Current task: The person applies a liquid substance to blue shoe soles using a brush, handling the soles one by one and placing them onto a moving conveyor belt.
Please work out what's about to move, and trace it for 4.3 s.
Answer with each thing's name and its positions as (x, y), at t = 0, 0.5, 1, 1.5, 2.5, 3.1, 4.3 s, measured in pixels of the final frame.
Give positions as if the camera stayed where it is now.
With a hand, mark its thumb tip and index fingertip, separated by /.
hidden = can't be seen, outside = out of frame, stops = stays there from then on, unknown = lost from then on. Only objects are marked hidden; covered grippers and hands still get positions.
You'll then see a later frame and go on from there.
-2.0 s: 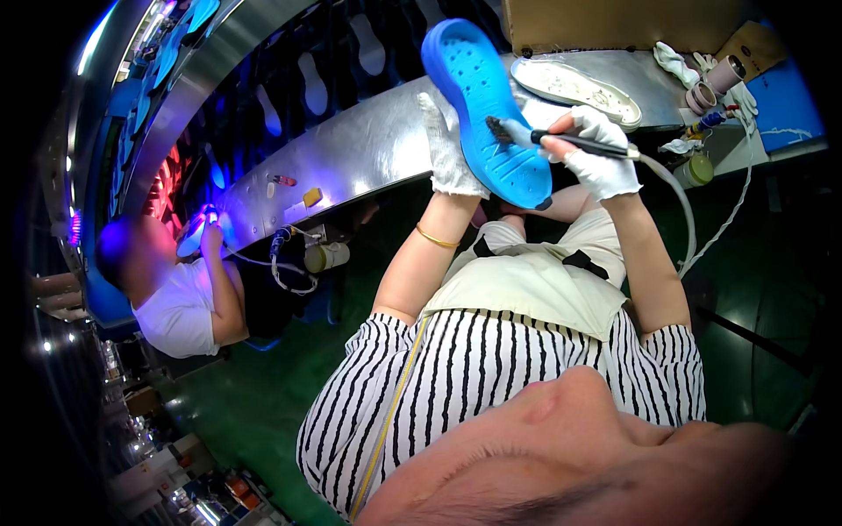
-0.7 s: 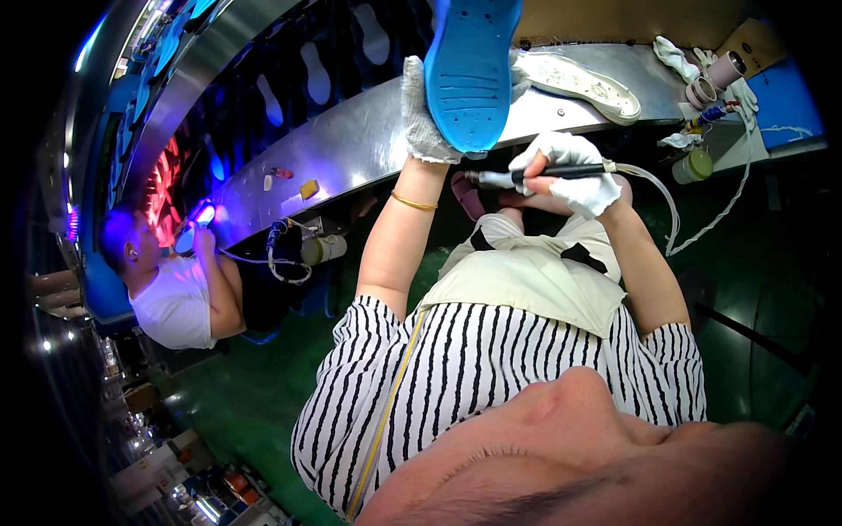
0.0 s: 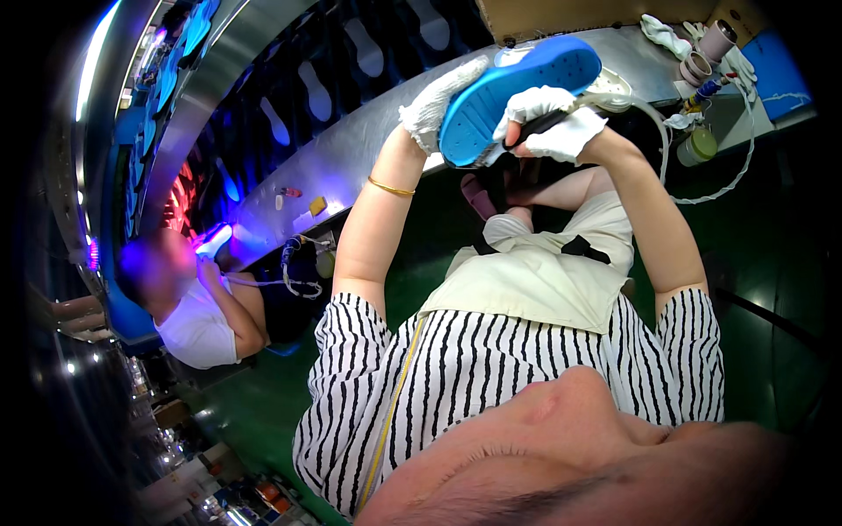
black-handled brush with hose: (533, 129) (567, 118) (543, 118) (530, 90) (647, 91) (604, 96) (509, 143)
blue shoe sole: (513, 95) (515, 90) (487, 89) (489, 95) hidden hidden hidden
blue shoe sole: hidden hidden hidden hidden hidden outside (480, 178)
left hand: (475, 63)/(499, 80) (467, 59)/(505, 73) (428, 90)/(484, 76) (435, 95)/(486, 80) unknown
right hand: (521, 151)/(516, 141) (551, 135)/(549, 124) (515, 129)/(520, 124) (505, 88)/(509, 81) (623, 77)/(629, 66) (588, 100)/(595, 90) (483, 151)/(488, 135)

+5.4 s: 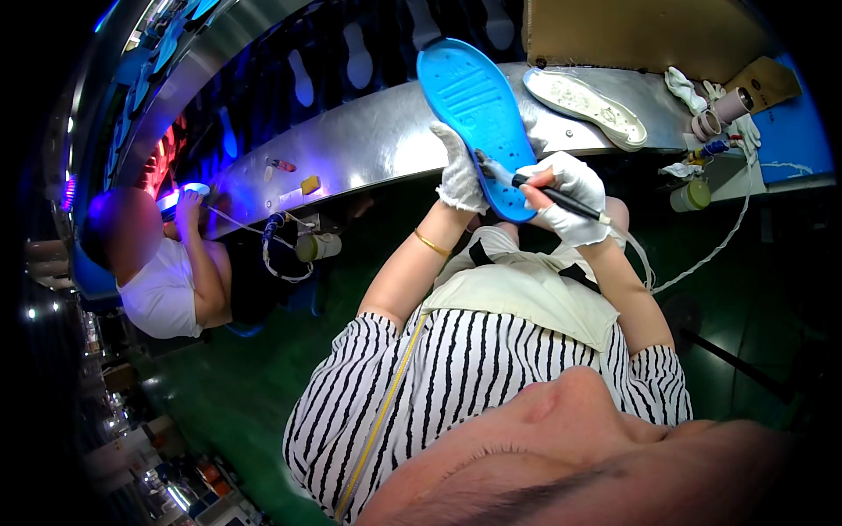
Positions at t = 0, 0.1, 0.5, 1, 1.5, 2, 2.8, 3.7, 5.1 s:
black-handled brush with hose: (546, 192) (538, 195) (548, 176) (546, 174) (544, 166) (571, 138) (560, 158) (571, 158) (545, 162)
blue shoe sole: (482, 125) (462, 119) (447, 96) (512, 117) (493, 118) (455, 65) (509, 153) (507, 119) (507, 88)
left hand: (423, 126)/(507, 107) (407, 122)/(494, 92) (385, 114)/(483, 73) (500, 99)/(520, 99) (511, 75)/(512, 91) (400, 40)/(452, 37) (460, 119)/(507, 112) (431, 122)/(506, 100) (435, 60)/(496, 64)
right hand: (525, 189)/(533, 187) (521, 193)/(528, 191) (530, 184)/(537, 177) (535, 193)/(532, 184) (530, 177)/(528, 171) (553, 151)/(555, 141) (532, 162)/(540, 145) (553, 164)/(558, 155) (535, 176)/(541, 169)

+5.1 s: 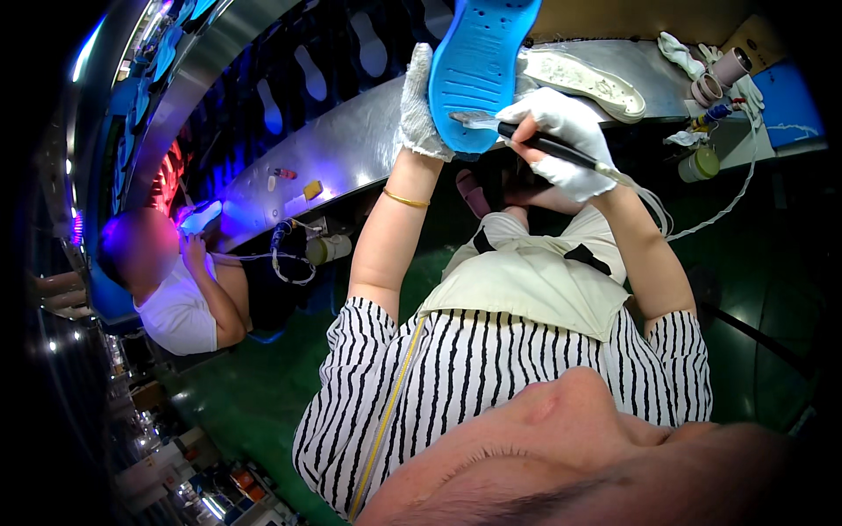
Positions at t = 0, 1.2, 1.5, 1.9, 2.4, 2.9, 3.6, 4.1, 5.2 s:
black-handled brush with hose: (533, 138) (545, 164) (530, 159) (573, 50) (580, 87) (653, 122) (598, 102) (550, 132) (537, 203)
blue shoe sole: (478, 66) (502, 78) (502, 83) (520, 91) (507, 36) hidden hidden hidden hidden
blue shoe sole: hidden hidden hidden hidden hidden hidden outside (486, 188) (488, 188)
left hand: (411, 50)/(474, 46) (441, 68)/(509, 62) (443, 85)/(502, 73) (461, 81)/(522, 78) (442, 26)/(502, 29) unknown
right hand: (524, 154)/(529, 146) (528, 167)/(527, 158) (516, 154)/(518, 148) (554, 53)/(560, 46) (574, 90)/(572, 84) (632, 118)/(643, 114) (584, 103)/(596, 91) (529, 136)/(538, 123) (519, 215)/(524, 198)

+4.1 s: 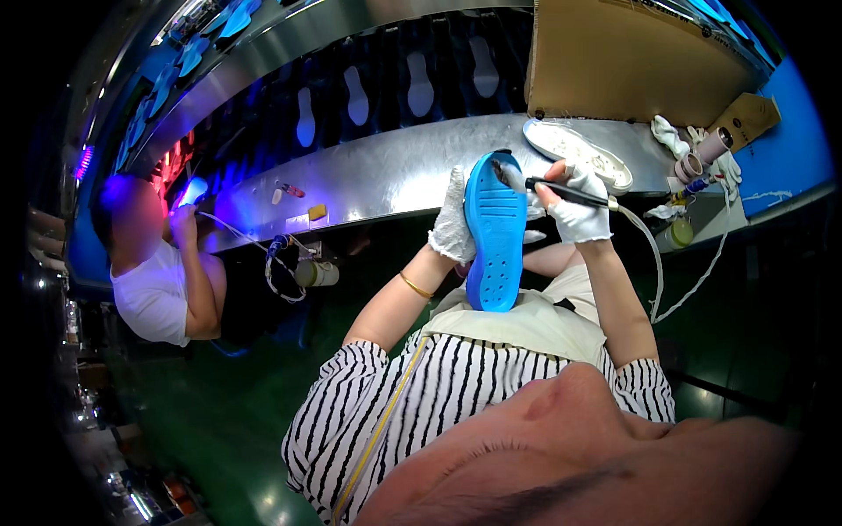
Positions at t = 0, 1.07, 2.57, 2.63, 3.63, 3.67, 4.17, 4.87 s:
black-handled brush with hose: (556, 188) (540, 245) (539, 197) (538, 194) (556, 167) (559, 163) (572, 161) (529, 214)
blue shoe sole: (495, 230) (497, 230) (510, 138) (510, 139) (467, 120) (462, 110) (510, 191) (491, 184)
left hand: (445, 165)/(511, 165) (445, 171)/(518, 181) (477, 131)/(517, 133) (485, 126)/(516, 132) (428, 70)/(475, 77) (416, 68)/(467, 71) (489, 166)/(527, 165) (450, 150)/(495, 146)
right hand: (539, 190)/(548, 180) (523, 254)/(530, 239) (531, 214)/(531, 204) (529, 206)/(529, 196) (545, 177)/(547, 169) (548, 173)/(551, 165) (554, 157)/(565, 151) (520, 216)/(522, 200)

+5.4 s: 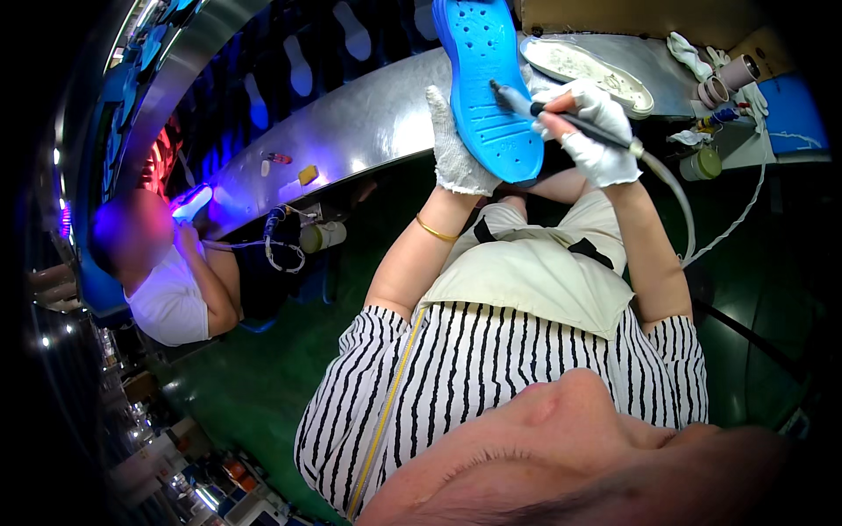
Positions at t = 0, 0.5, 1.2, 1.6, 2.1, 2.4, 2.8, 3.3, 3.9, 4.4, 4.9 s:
black-handled brush with hose: (563, 118) (527, 160) (544, 165) (536, 134) (572, 119) (565, 125) (562, 105) (577, 46) (630, 103) (658, 111) (611, 95)
blue shoe sole: (488, 85) (456, 64) (448, 56) (513, 59) (535, 93) (513, 54) (503, 67) (516, 70) outside hidden hidden
left hand: (418, 93)/(493, 68) (388, 80)/(456, 42) (381, 45)/(462, 22) (462, 23)/(502, 43) (514, 45)/(530, 70) (460, 36)/(522, 46) (446, 62)/(503, 51) (475, 55)/(532, 57) outside unknown
right hand: (545, 123)/(551, 115) (511, 166)/(510, 154) (532, 182)/(533, 167) (529, 150)/(525, 137) (561, 140)/(558, 133) (545, 135)/(547, 122) (536, 106)/(540, 98) (555, 52)/(561, 42) (615, 110)/(620, 94) (638, 112)/(649, 102) (595, 96)/(603, 83)

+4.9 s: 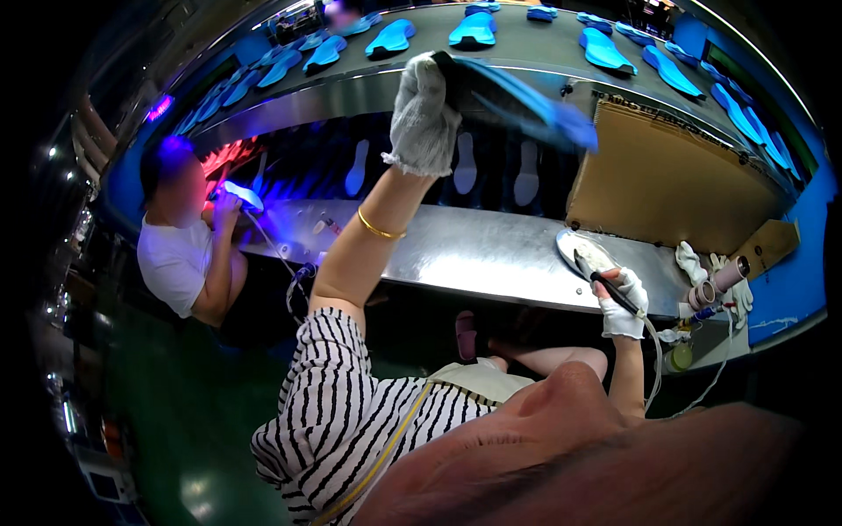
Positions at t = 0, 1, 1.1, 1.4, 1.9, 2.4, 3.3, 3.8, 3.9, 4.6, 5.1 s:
black-handled brush with hose: (608, 285) (561, 300) (559, 300) (537, 315) (548, 337) (550, 308) (548, 306) (548, 299) (558, 290) (565, 286) (572, 290)
blue shoe sole: (516, 105) (520, 315) (519, 313) (502, 312) (518, 310) (497, 244) (532, 250) (519, 252) (521, 252) (492, 274) (525, 287)
left hand: (423, 65)/(446, 59) (489, 259)/(534, 266) (487, 256)/(529, 265) (475, 250)/(523, 264) (493, 281)/(533, 297) (450, 232)/(526, 228) (521, 227)/(544, 238) (543, 219)/(542, 237) (545, 219)/(544, 237) (483, 240)/(516, 252) (499, 251)/(537, 256)
right hand: (596, 285)/(604, 275) (541, 298)/(550, 289) (542, 297)/(550, 289) (520, 316)/(529, 307) (533, 337)/(541, 333) (538, 313)/(543, 307) (538, 316)/(539, 310) (537, 305)/(535, 304) (544, 298)/(542, 294) (551, 287)/(562, 282) (554, 289)/(567, 279)

